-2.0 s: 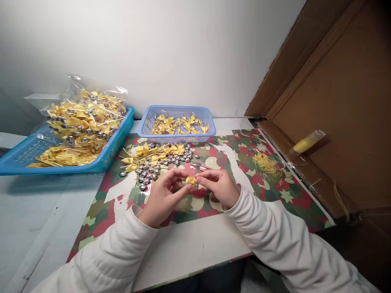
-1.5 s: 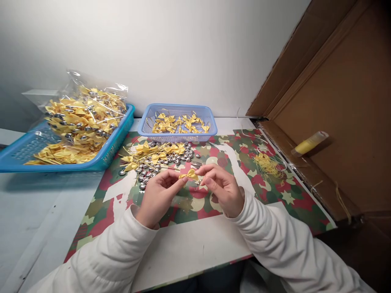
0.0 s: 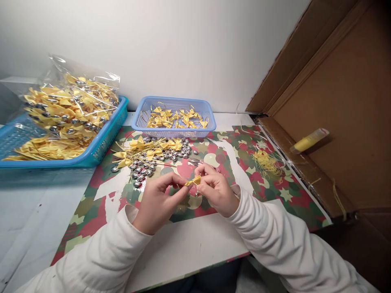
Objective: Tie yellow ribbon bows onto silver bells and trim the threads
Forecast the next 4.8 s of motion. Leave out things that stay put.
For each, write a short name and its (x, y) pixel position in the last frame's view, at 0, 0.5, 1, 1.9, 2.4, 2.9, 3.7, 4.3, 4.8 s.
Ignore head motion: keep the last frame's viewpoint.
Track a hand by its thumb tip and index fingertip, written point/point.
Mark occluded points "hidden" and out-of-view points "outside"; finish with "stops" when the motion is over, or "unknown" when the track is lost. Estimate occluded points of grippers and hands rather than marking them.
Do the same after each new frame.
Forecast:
left hand: (190, 185)/(189, 189) (190, 190)/(188, 196) (192, 194)/(190, 203) (192, 195)/(192, 201) (186, 185)/(189, 190) (187, 188)/(194, 188) (189, 189)/(195, 193) (189, 188)/(193, 193) (192, 190)/(195, 197)
right hand: (195, 186)/(209, 196) (193, 187)/(206, 197) (197, 190)/(204, 201) (199, 191)/(199, 205) (190, 180)/(191, 188) (191, 181)/(192, 192) (193, 185)/(194, 192) (200, 183)/(194, 183) (195, 182)/(193, 186)

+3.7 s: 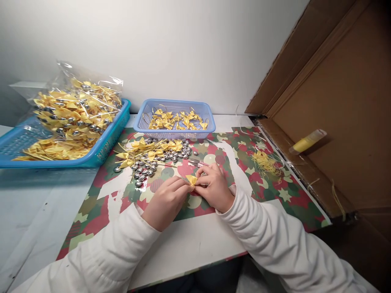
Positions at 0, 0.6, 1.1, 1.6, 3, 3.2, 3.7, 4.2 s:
left hand: (188, 189)/(194, 193) (189, 188)/(193, 193) (192, 190)/(195, 197) (188, 186)/(192, 188) (186, 183)/(191, 185) (186, 183)/(189, 187) (184, 182)/(187, 185) (190, 187)/(192, 184)
right hand: (192, 185)/(194, 192) (200, 183)/(194, 184) (195, 182)/(193, 186) (193, 178)/(193, 183) (194, 177)/(193, 180) (194, 177)/(193, 180) (191, 176)/(194, 175) (193, 178)/(196, 178)

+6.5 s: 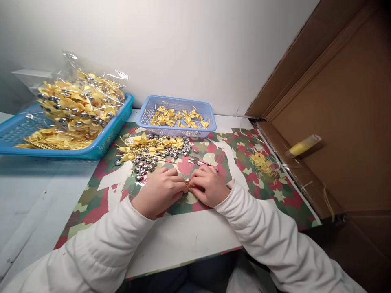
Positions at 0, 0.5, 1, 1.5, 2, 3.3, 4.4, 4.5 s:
yellow ribbon bow with silver bell: (187, 186) (189, 184) (188, 180) (191, 181) (195, 184) (196, 187) (197, 189) (195, 185)
left hand: (184, 187)/(184, 193) (187, 182)/(188, 186) (185, 179)/(185, 180) (189, 180)/(188, 182) (188, 182)/(189, 184) (192, 185)/(194, 188) (189, 188)/(193, 192) (188, 184)/(191, 188)
right hand: (189, 187)/(190, 189) (190, 178)/(191, 183) (189, 173)/(190, 177) (192, 172)/(193, 178) (192, 172)/(195, 177) (193, 173)/(194, 177) (192, 178)/(193, 179) (194, 172)/(191, 174)

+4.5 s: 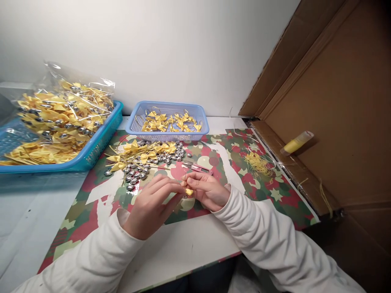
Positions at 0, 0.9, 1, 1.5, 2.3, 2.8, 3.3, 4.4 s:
yellow ribbon bow with silver bell: (189, 191) (189, 191) (188, 191) (193, 194) (186, 183) (182, 187) (187, 198) (194, 198)
left hand: (181, 191)/(184, 195) (182, 189)/(182, 192) (184, 192)/(186, 196) (186, 194)/(185, 197) (188, 184)/(186, 185) (187, 187)/(188, 188) (186, 198)/(190, 202) (193, 202)/(192, 204)
right hand: (187, 178)/(185, 180) (185, 181)/(185, 185) (186, 179)/(187, 183) (202, 160)/(204, 163) (187, 186)/(207, 189) (184, 194)/(205, 186) (190, 171)/(195, 176) (181, 163)/(185, 167)

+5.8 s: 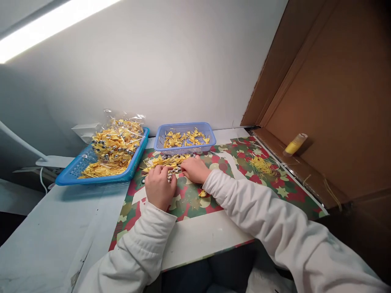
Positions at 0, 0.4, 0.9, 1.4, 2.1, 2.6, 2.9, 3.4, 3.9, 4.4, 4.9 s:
thin yellow thread: hidden hidden hidden (200, 178) (198, 184) (199, 185) (200, 184) (200, 184) (201, 185) (205, 187) (206, 187)
left hand: (173, 173)/(173, 169) (180, 171)/(179, 167) (188, 176)/(188, 178) (196, 183)/(196, 183) (194, 188)/(194, 189) (198, 189)/(199, 187) (197, 188)/(198, 185) (197, 187)/(197, 185) (198, 187)/(199, 184) (203, 196)/(199, 196) (199, 194)/(199, 191)
right hand: (183, 170)/(184, 172) (203, 165)/(203, 168) (206, 171)/(205, 173) (203, 175)/(205, 175) (199, 184)/(202, 180) (202, 183)/(202, 186) (201, 184)/(201, 185) (205, 182)/(203, 187) (205, 183)/(205, 190) (208, 188)/(208, 192) (208, 185)/(208, 191)

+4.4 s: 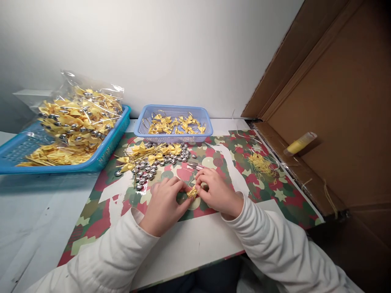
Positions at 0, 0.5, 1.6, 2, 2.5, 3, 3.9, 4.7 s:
yellow ribbon bow with silver bell: (192, 192) (192, 190) (190, 185) (189, 186) (189, 194) (191, 192) (184, 185) (193, 195)
thin yellow thread: (194, 186) (196, 187) (197, 194) (194, 196) (191, 191) (195, 188) (187, 193) (191, 188)
left hand: (192, 195)/(187, 196) (187, 194)/(187, 190) (194, 189)/(190, 194) (191, 188)/(191, 197) (190, 193)/(181, 209) (189, 193)/(186, 202) (184, 185)/(182, 193) (196, 196)/(186, 210)
right hand: (199, 187)/(198, 192) (198, 185)/(198, 192) (197, 181)/(195, 187) (195, 184)/(194, 191) (195, 186)/(193, 195) (195, 187)/(194, 194) (195, 205)/(197, 209) (200, 185)/(195, 191)

